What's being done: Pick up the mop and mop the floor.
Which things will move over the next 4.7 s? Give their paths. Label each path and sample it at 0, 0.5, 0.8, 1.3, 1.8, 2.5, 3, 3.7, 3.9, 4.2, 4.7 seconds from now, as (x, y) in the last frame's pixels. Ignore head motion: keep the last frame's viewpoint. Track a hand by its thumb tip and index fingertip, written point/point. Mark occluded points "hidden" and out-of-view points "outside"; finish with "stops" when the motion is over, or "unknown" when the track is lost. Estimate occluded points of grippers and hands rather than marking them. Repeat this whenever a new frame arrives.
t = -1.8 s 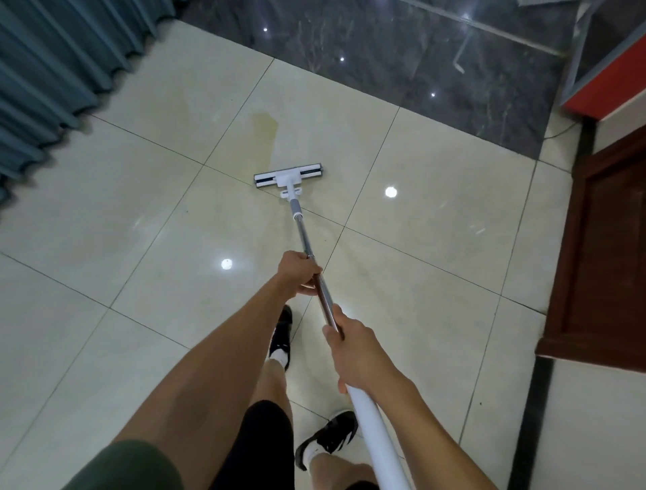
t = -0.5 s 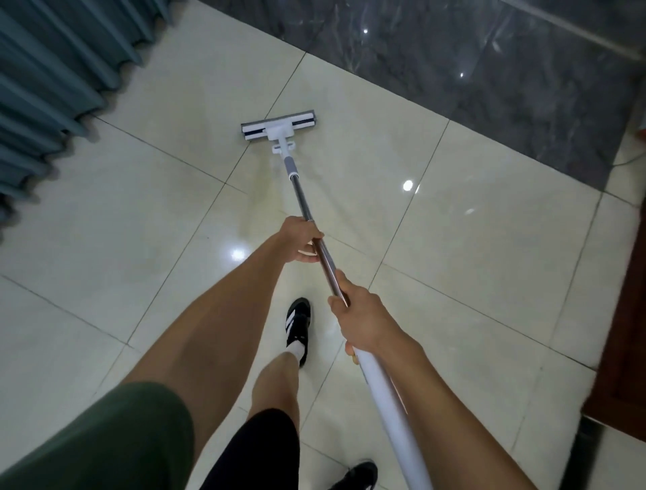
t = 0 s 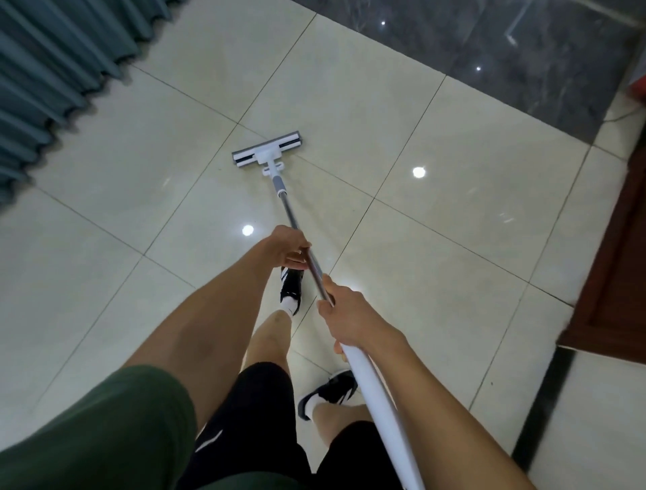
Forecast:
white sponge mop with metal pole: (308, 255) (285, 237) (257, 167) (192, 37) (183, 30) (258, 199) (262, 244) (182, 134) (155, 96) (163, 111) (189, 209)
left hand: (308, 248)/(307, 247) (284, 229)/(287, 225) (260, 169)/(263, 165) (197, 42)/(198, 39) (192, 39)/(193, 39) (263, 201)/(262, 200) (264, 240)/(266, 240) (188, 135)/(189, 131) (164, 102)/(164, 98) (173, 118)/(174, 115) (203, 212)/(200, 208)
right hand: (327, 298)/(323, 272) (294, 272)/(297, 249) (263, 191)/(268, 176) (186, 37)/(194, 36) (180, 36)/(187, 36) (289, 247)/(277, 210) (287, 295)/(276, 254) (190, 157)/(188, 132) (162, 118)/(161, 97) (168, 135)/(171, 115) (198, 260)/(200, 236)

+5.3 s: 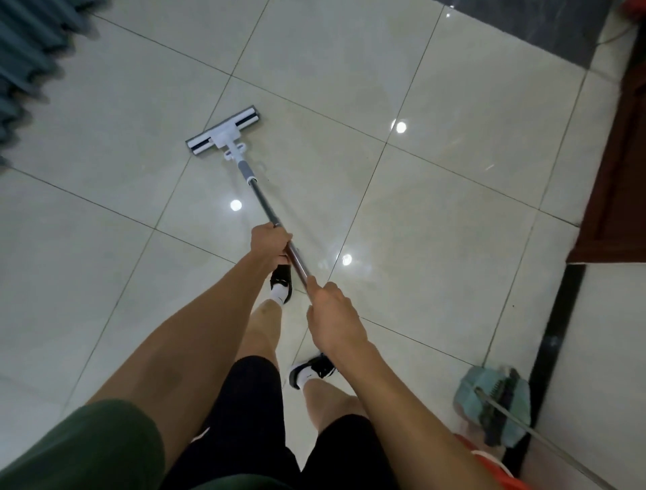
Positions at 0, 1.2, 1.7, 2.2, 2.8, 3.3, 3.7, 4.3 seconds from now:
white sponge mop with metal pole: (290, 249) (241, 100) (336, 237) (377, 265) (302, 114) (337, 88) (486, 115) (509, 98)
left hand: (289, 237)/(287, 231) (245, 108)/(243, 104) (330, 228)/(326, 225) (363, 253)/(355, 241) (295, 115)/(291, 113) (329, 99)/(326, 91) (464, 126)/(460, 120) (481, 114)/(479, 108)
right hand: (317, 307)/(309, 275) (264, 134)/(262, 118) (369, 287)/(363, 268) (420, 310)/(408, 290) (342, 130)/(332, 123) (389, 102)/(371, 96) (558, 118)/(536, 119) (590, 88)/(564, 92)

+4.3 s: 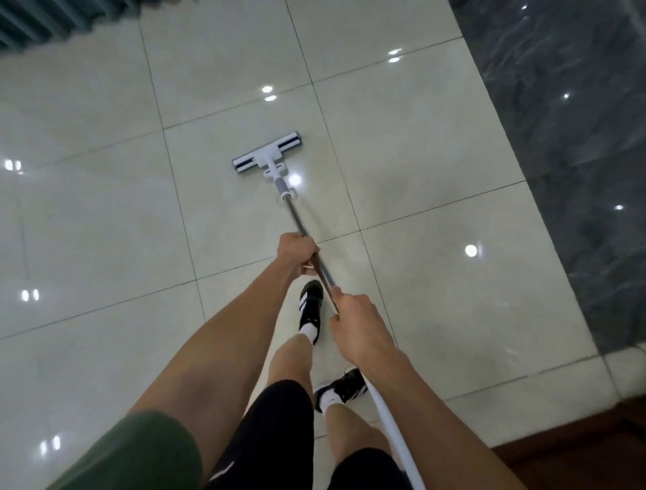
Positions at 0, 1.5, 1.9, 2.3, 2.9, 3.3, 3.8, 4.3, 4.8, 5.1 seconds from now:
white sponge mop with metal pole: (315, 258) (378, 202) (500, 260) (456, 218) (355, 114) (385, 125) (591, 163) outside (601, 151) (483, 120)
left hand: (314, 254)/(314, 247) (376, 205)/(372, 201) (472, 253)/(465, 239) (432, 215)/(426, 211) (347, 123)/(345, 119) (377, 132)/(366, 132) (549, 168)/(542, 166) (616, 183)/(608, 180) (562, 162)/(561, 154) (456, 130)/(450, 124)
right hand: (339, 309)/(332, 293) (443, 260)/(422, 234) (583, 308)/(551, 274) (530, 256)/(504, 233) (403, 131)/(389, 121) (441, 140)/(430, 138) outside outside outside (554, 119)/(526, 115)

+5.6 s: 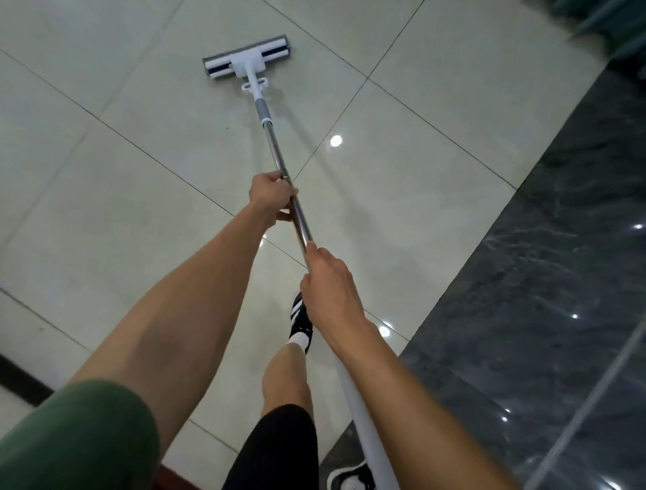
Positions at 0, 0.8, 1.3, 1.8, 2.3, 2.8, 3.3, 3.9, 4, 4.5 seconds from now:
white sponge mop with metal pole: (294, 203) outside (454, 455) (322, 263) (324, 254) (506, 352) (555, 404) (373, 293) (312, 266) (275, 236)
left hand: (292, 197)/(294, 182) (447, 460)/(449, 456) (428, 414)/(420, 402) (313, 255)/(309, 248) (319, 247)/(315, 240) (473, 334)/(467, 329) (510, 376)/(503, 372) (351, 280)/(336, 276) (306, 261)/(292, 258) (275, 230)/(259, 230)
right hand: (316, 273)/(311, 247) outside outside (383, 314)/(365, 303) (388, 311)/(375, 303) (603, 401)/(587, 400) outside (449, 309)/(446, 316) (390, 282)/(388, 290) (352, 241)/(351, 247)

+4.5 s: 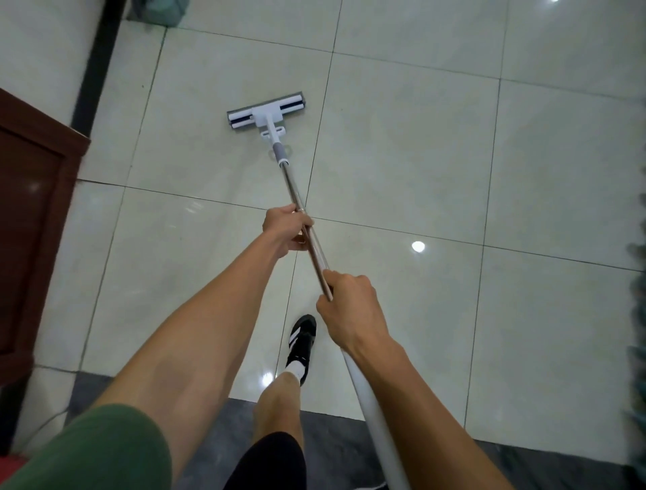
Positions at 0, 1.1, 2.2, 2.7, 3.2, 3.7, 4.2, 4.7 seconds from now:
white sponge mop with metal pole: (308, 232) (472, 435) (306, 229) (497, 294) (589, 278) (447, 197) (417, 166) (496, 109)
left hand: (313, 230)/(307, 217) (444, 405)/(438, 397) (306, 230)/(302, 224) (468, 284)/(461, 281) (548, 270)/(542, 268) (425, 202)/(421, 198) (404, 169)/(379, 178) (475, 118)/(451, 122)
right hand: (336, 298)/(330, 299) outside (359, 269)/(364, 271) (575, 329)/(577, 327) outside (520, 196)/(513, 197) (503, 156)/(467, 149) (577, 88)/(540, 90)

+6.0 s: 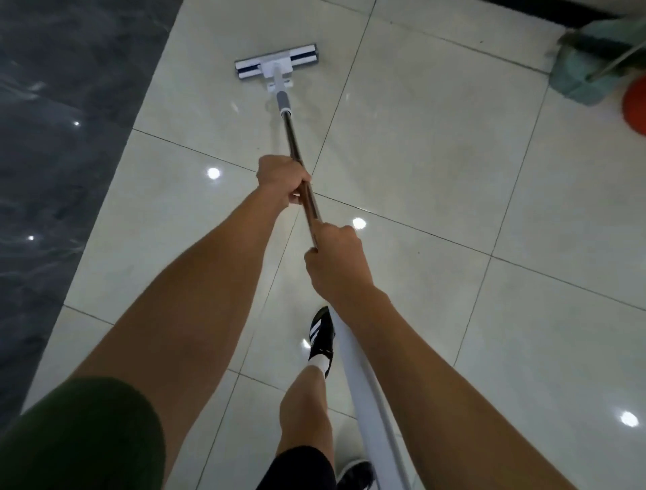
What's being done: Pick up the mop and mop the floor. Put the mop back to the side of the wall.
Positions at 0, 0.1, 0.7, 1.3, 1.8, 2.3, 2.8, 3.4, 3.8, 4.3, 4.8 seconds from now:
white sponge mop with metal pole: (305, 188) (301, 174) (369, 291) (519, 411) (609, 345) outside outside outside outside outside outside
left hand: (309, 183)/(305, 176) (305, 173)/(302, 166) (365, 279)/(359, 271) (490, 382)/(483, 377) (568, 322)/(554, 316) outside outside outside outside outside outside
right hand: (322, 247)/(317, 238) (320, 233)/(314, 225) (412, 363)/(400, 342) outside/(588, 475) outside outside outside outside outside outside outside

